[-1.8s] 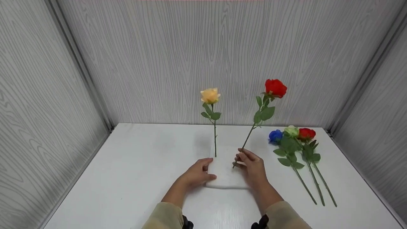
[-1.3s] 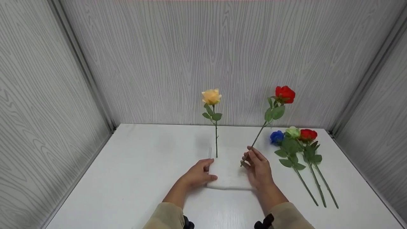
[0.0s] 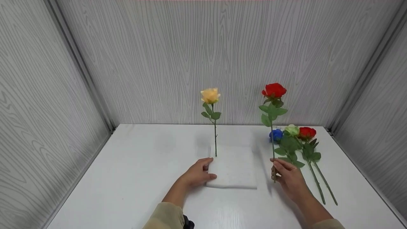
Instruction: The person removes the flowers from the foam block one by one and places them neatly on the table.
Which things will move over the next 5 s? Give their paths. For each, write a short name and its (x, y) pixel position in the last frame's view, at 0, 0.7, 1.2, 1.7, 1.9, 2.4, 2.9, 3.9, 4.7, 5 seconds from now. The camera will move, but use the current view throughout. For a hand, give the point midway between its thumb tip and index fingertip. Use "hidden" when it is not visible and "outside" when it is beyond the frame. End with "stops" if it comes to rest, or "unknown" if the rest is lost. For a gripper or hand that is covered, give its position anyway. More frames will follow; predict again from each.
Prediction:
red artificial rose: (272, 122) (277, 129) (282, 138) (271, 153) (272, 156) (278, 159) (278, 161) (271, 152) stops
right hand: (268, 158) (280, 164) (289, 172) (288, 183) (288, 184) (293, 185) (296, 189) (295, 176) (256, 147) (241, 143)

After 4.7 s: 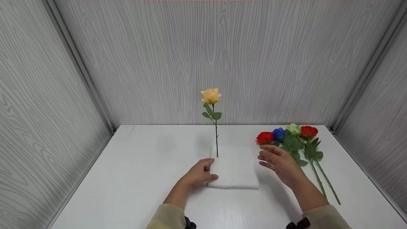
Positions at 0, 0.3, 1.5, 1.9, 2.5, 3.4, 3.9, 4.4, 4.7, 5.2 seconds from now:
yellow artificial rose: (215, 120) (215, 120) (216, 120) (219, 122) (223, 128) (234, 125) (236, 123) (241, 121) (242, 117) (245, 121)
right hand: (257, 147) (242, 143) (215, 144) (215, 144) (215, 147) (218, 145) (220, 143) (223, 141) (226, 140) (235, 146)

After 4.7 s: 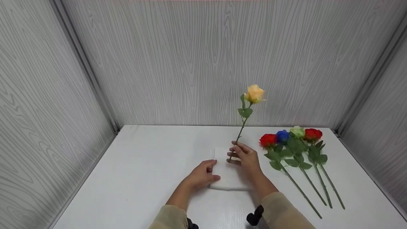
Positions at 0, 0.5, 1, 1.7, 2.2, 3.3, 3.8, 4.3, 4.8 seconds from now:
yellow artificial rose: (245, 119) (249, 123) (258, 126) (270, 134) (271, 150) (270, 164) stops
right hand: (229, 142) (238, 148) (248, 152) (266, 162) (273, 174) (279, 184) (283, 188) stops

